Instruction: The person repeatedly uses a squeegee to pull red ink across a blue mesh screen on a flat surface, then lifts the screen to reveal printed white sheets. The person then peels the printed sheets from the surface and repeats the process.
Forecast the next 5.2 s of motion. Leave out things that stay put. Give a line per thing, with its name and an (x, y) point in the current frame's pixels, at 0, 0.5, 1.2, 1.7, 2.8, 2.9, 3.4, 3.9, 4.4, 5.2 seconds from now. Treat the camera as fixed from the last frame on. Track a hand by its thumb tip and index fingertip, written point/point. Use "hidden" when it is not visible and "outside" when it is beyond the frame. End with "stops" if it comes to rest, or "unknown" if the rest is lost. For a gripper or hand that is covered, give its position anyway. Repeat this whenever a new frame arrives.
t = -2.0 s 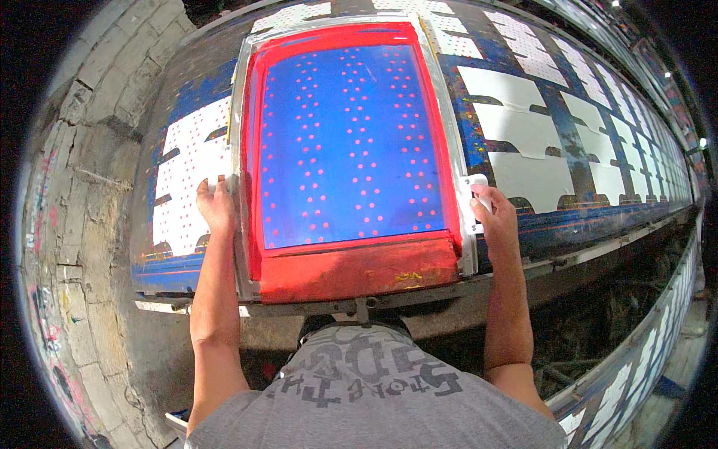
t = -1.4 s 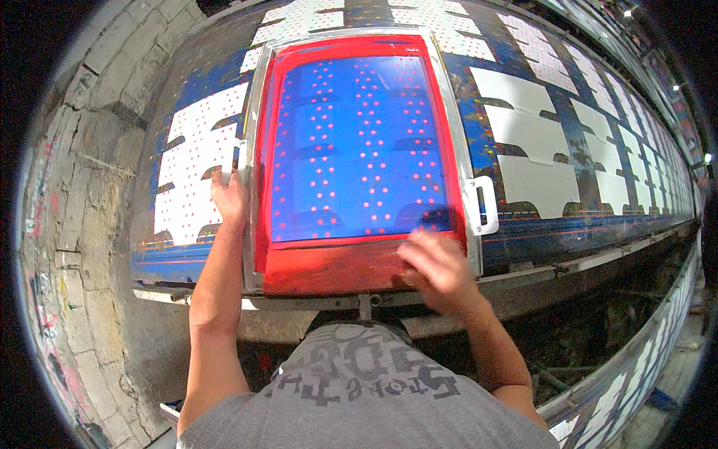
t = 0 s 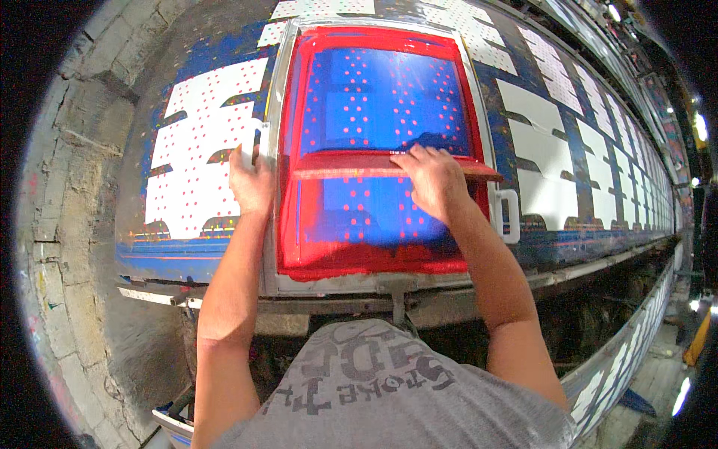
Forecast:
blue mesh printing screen with metal frame and white handles: (384, 148) (381, 143) (381, 144) (382, 150) (374, 145) (370, 145) (393, 154) (405, 146) (496, 155) (547, 173)
red ink-stained wooden squeegee: (395, 168) (388, 50) (393, 34) (394, 104) (402, 276) (406, 274) (398, 273) (413, 272) (512, 257) (557, 258)
left hand: (256, 157)/(244, 145) (255, 167)/(238, 153) (251, 169)/(239, 157) (254, 160)/(241, 148) (243, 146)/(230, 139) (239, 146)/(226, 141) (233, 155)/(225, 151) (230, 155)/(226, 149) (329, 127)/(317, 125) (447, 151)/(434, 148)
right hand: (419, 179)/(400, 158) (399, 57)/(385, 47) (397, 42)/(387, 32) (407, 107)/(400, 99) (383, 300)/(392, 267) (396, 305)/(397, 275) (493, 225)/(500, 203) (510, 231)/(512, 207) (563, 213)/(563, 202) (588, 223)/(586, 214)

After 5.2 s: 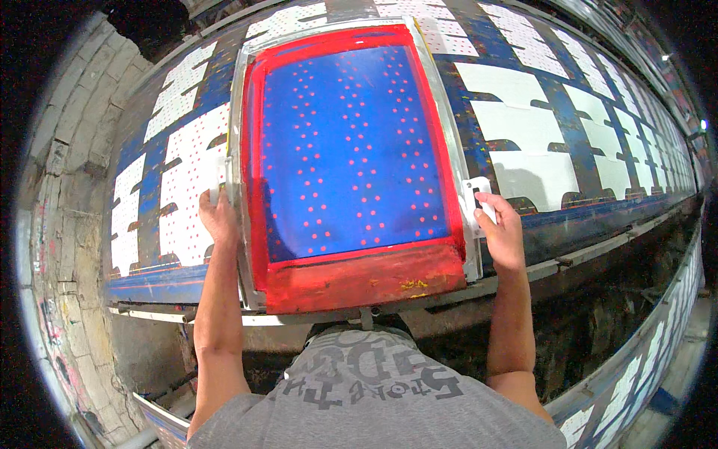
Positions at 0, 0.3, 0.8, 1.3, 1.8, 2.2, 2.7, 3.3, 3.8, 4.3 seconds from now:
red ink-stained wooden squeegee: (365, 281) (361, 280) (356, 269) (356, 283) (347, 193) (339, 93) (337, 50) (335, 74) (351, 179) (359, 269)
left hand: (222, 189)/(218, 190) (230, 191)/(224, 190) (240, 154)/(234, 147) (241, 152)/(245, 133) (239, 155)/(239, 135) (234, 163)/(233, 140) (231, 165)/(230, 141) (229, 164)/(229, 140) (229, 152)/(223, 142) (238, 176)/(225, 171)
right hand: (476, 211)/(475, 196) (427, 270)/(420, 240) (381, 277)/(364, 260) (380, 287)/(361, 270) (373, 194)/(350, 180) (353, 94)/(339, 85) (345, 50)/(335, 46) (348, 70)/(339, 67) (363, 181)/(357, 170) (369, 271)/(361, 260)

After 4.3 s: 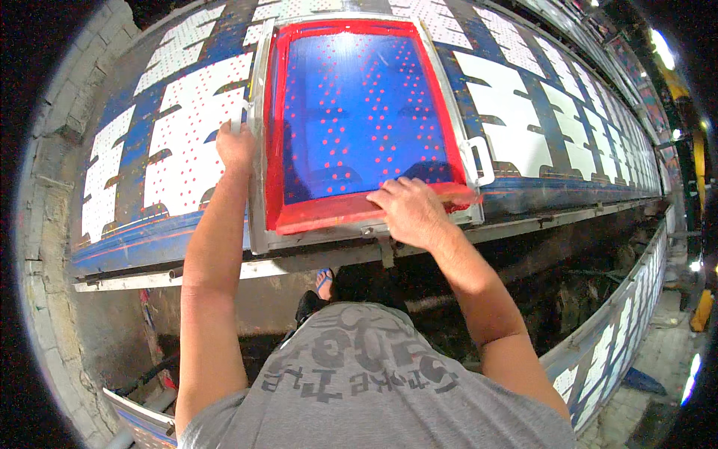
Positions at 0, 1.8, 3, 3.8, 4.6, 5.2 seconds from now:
blue mesh printing screen with metal frame and white handles: (361, 123) (410, 113) (510, 125) (500, 125) (504, 127) (494, 122)
red ink-stained wooden squeegee: (376, 209) (416, 217) (523, 205) (529, 194) (529, 178) (490, 69)
left hand: (243, 124)/(228, 120) (244, 120)/(234, 125) (412, 116)/(402, 115) (427, 120)/(412, 109) stops
right hand: (385, 210)/(377, 200) (513, 157)/(512, 141) (567, 174)/(566, 164) (540, 200)/(531, 187) (535, 181)/(526, 167) (494, 72)/(484, 65)

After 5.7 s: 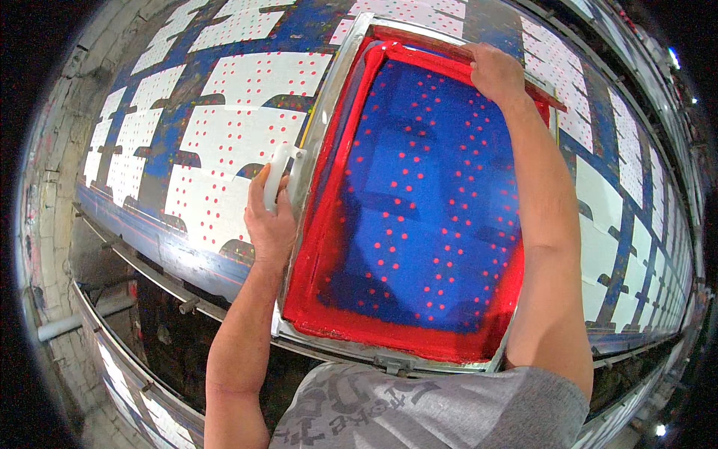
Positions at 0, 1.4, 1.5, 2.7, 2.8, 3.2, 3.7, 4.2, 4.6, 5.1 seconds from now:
blue mesh printing screen with metal frame and white handles: (421, 196) (423, 196) (424, 193) (422, 218) (420, 218) (432, 212) (434, 202) (441, 229) (440, 225) (493, 235)
red ink-stained wooden squeegee: (471, 58) (414, 161) (450, 116) (438, 248) (429, 278) (414, 321) (401, 343) (401, 343) (400, 347) (442, 360)
left hand: (280, 189)/(268, 166) (274, 193)/(267, 166) (274, 193)/(266, 166) (286, 176)/(277, 152) (288, 175)/(279, 149) (295, 168)/(283, 142) (285, 165)/(273, 140) (271, 158)/(263, 148) (273, 168)/(268, 162) (284, 155)/(275, 146)
right hand: (476, 61)/(466, 49) (424, 141)/(414, 145) (470, 106)/(454, 100) (448, 260)/(449, 242) (439, 292)/(439, 276) (421, 336)/(418, 320) (400, 368)/(393, 350) (516, 336)/(537, 319) (531, 331)/(543, 309) (562, 336)/(572, 317)

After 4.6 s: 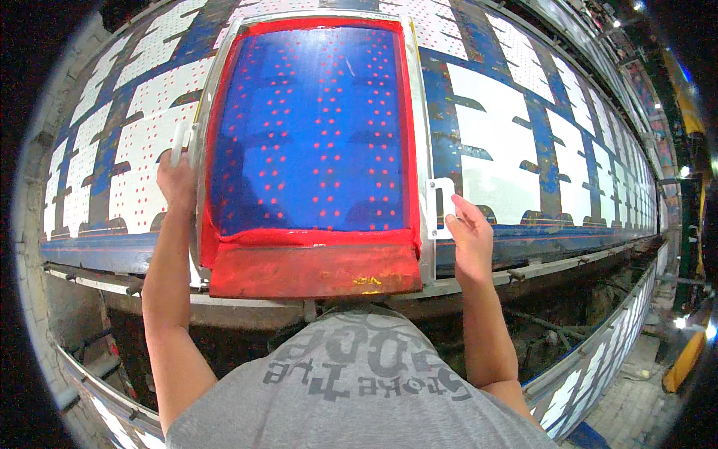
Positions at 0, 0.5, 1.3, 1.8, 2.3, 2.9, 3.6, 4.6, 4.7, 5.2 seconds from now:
blue mesh printing screen with metal frame and white handles: (312, 144) (361, 135) (502, 160) (502, 162) (483, 159) (488, 155) (478, 150) (480, 161) (482, 160) (485, 165)
red ink-stained wooden squeegee: (315, 272) (358, 269) (502, 260) (500, 257) (506, 249) (499, 181) (478, 67) (490, 130) (495, 153) (501, 241)
left hand: (183, 154)/(180, 152) (188, 137)/(181, 135) (375, 136)/(363, 133) (377, 141)/(367, 136) (390, 144)/(375, 129) (398, 148)/(382, 127) (392, 156)/(379, 134) (395, 146)/(382, 128) (394, 144)/(381, 126) (391, 135)/(374, 116)
right hand: (447, 216)/(453, 194) (485, 209)/(489, 189) (561, 218)/(562, 207) (550, 233)/(557, 218) (529, 260)/(525, 244) (513, 186)/(505, 173) (490, 72)/(480, 61) (506, 133)/(498, 123) (510, 156)/(503, 145) (512, 246)/(507, 233)

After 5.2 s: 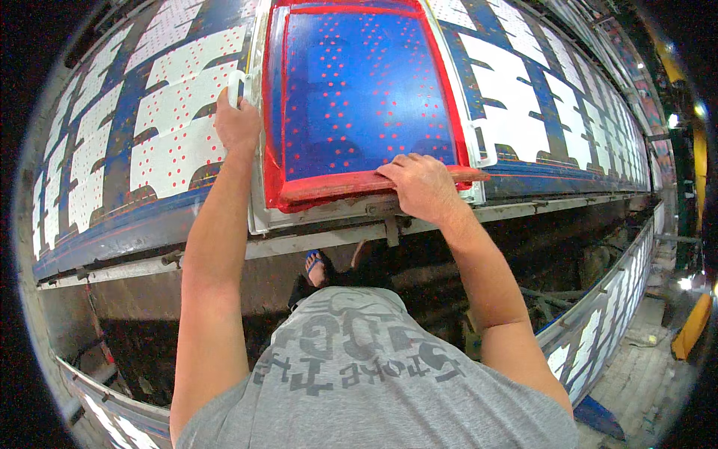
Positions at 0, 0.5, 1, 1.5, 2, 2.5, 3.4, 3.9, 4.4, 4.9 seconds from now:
blue mesh printing screen with metal frame and white handles: (365, 101) (359, 103) (370, 96) (377, 92) (447, 84) (506, 104) (489, 113) (496, 105) (503, 116) (497, 104)
red ink-stained wooden squeegee: (384, 182) (384, 200) (369, 207) (376, 211) (444, 190) (509, 192) (512, 187) (523, 175) (526, 181) (500, 90)
left hand: (240, 99)/(224, 88) (228, 101)/(212, 94) (220, 107)/(208, 108) (217, 113)/(207, 114) (280, 77)/(270, 79) (406, 86)/(393, 82) (420, 96)/(410, 91) (426, 95)/(412, 87) (432, 95)/(420, 78) (430, 99)/(418, 84)
right hand: (396, 184)/(384, 169) (381, 232)/(381, 196) (477, 156)/(480, 140) (491, 150)/(489, 136) (532, 145)/(529, 133) (562, 161)/(560, 151) (539, 201)/(538, 186) (537, 177)/(529, 167) (540, 183)/(532, 170) (514, 95)/(505, 85)

